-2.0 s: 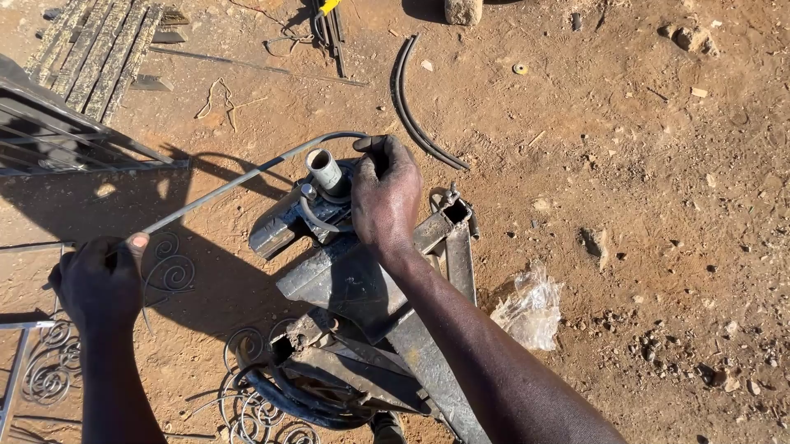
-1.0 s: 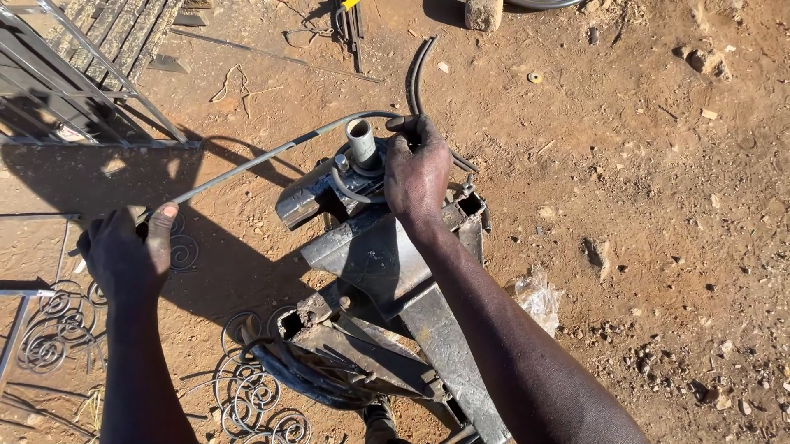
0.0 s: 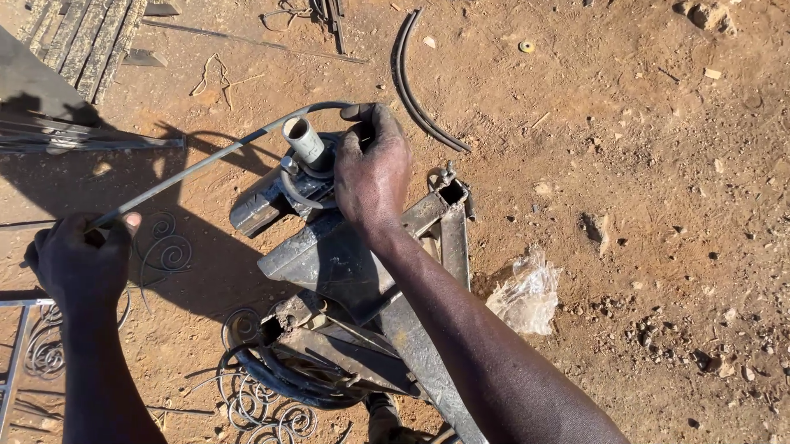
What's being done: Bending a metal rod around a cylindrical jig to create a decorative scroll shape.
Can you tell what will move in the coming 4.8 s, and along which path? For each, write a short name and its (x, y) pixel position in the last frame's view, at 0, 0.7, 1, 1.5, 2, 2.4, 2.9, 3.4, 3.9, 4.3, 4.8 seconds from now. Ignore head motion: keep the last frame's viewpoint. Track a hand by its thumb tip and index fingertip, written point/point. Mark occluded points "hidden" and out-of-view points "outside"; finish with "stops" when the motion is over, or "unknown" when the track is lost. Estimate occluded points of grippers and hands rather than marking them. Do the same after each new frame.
thin metal rod with curved end: (226, 152) (220, 145) (216, 141) (215, 136) (225, 135) stops
left hand: (118, 222)/(106, 226) (116, 203)/(109, 212) (109, 194)/(101, 203) (116, 198)/(115, 192) (124, 192)/(106, 181) (123, 193)/(101, 186) (123, 195)/(104, 187) (122, 196)/(106, 188) (130, 199)/(107, 186) (138, 199)/(108, 184) (141, 198)/(107, 183)
right hand: (358, 139)/(346, 119) (353, 134)/(351, 103) (354, 139)/(350, 105) (346, 140)/(346, 109) (347, 141)/(340, 115) (344, 146)/(334, 124) (341, 153)/(331, 134) stops

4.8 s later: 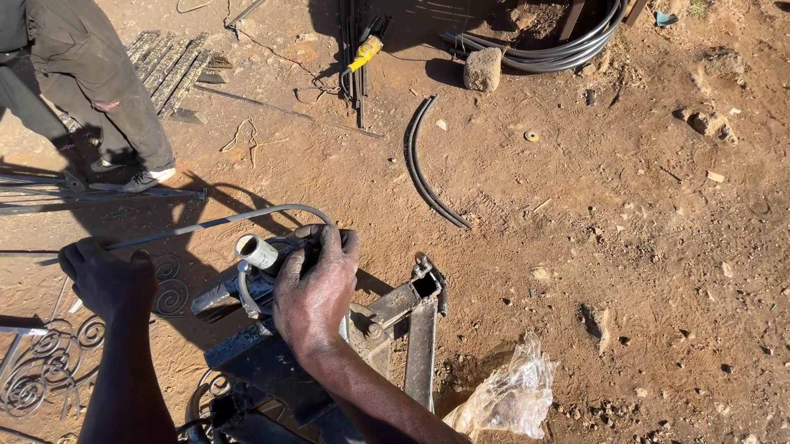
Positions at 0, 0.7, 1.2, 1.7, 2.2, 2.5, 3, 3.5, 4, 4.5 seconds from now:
thin metal rod with curved end: (220, 222) (209, 225) (215, 228) (200, 214) (195, 215) (194, 217) (194, 219) (196, 221) (191, 223) (184, 226)
left hand: (138, 260)/(110, 245) (132, 268)/(108, 252) (130, 265)/(95, 246) (108, 233)/(92, 230) (86, 240)/(68, 230) (89, 234)/(75, 234) (99, 240)/(84, 238) (94, 248)/(81, 238) (86, 249)/(77, 240) (82, 254)/(69, 249)
right hand: (307, 254)/(301, 237) (300, 254)/(296, 242) (308, 258)/(303, 245) (309, 254)/(306, 239) (309, 252)/(299, 239) (301, 244)/(297, 238) (296, 244)/(291, 246) (299, 238)/(293, 240) stops

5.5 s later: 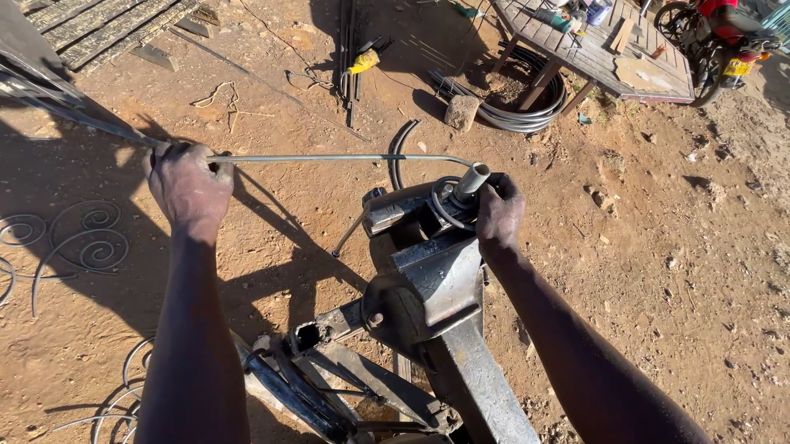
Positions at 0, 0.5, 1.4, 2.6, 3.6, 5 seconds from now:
left hand: (225, 162)/(213, 168) (224, 157)/(212, 167) (217, 163)/(210, 163) (212, 169)/(203, 169) (208, 178)/(205, 163) (210, 188)/(190, 204)

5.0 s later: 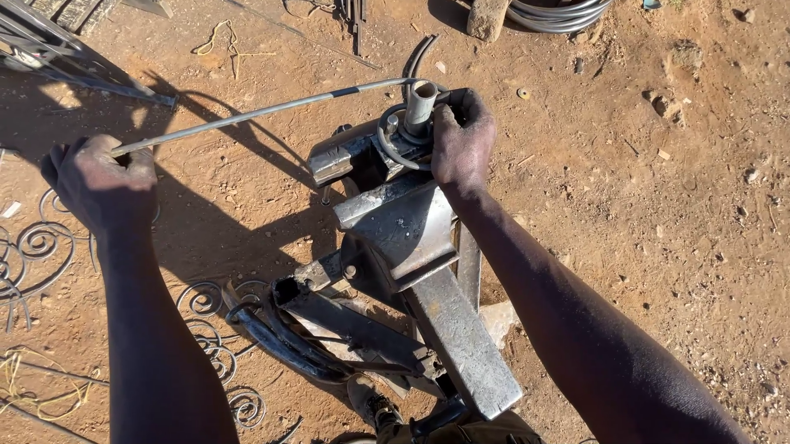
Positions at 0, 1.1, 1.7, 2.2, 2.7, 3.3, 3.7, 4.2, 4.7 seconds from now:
left hand: (139, 148)/(120, 168) (134, 150)/(122, 167) (135, 160)/(122, 179) (140, 176)/(125, 187) (140, 184)/(125, 196) (141, 180)/(124, 190) (138, 183)/(124, 194) stops

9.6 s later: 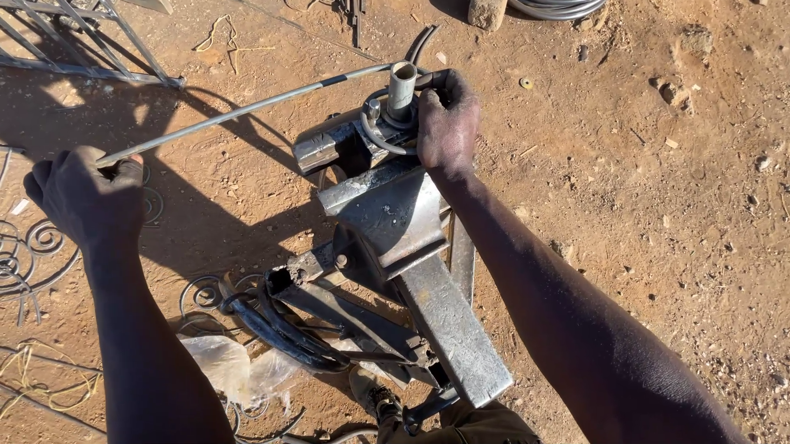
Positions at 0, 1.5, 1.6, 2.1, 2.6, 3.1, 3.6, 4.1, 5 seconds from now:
left hand: (133, 160)/(107, 171) (132, 152)/(109, 156) (133, 150)/(109, 154) (135, 141)/(107, 149) (131, 135)/(109, 143) (132, 133)/(111, 137) (134, 135)/(110, 138) (135, 135)/(109, 138) (106, 150)/(109, 144)

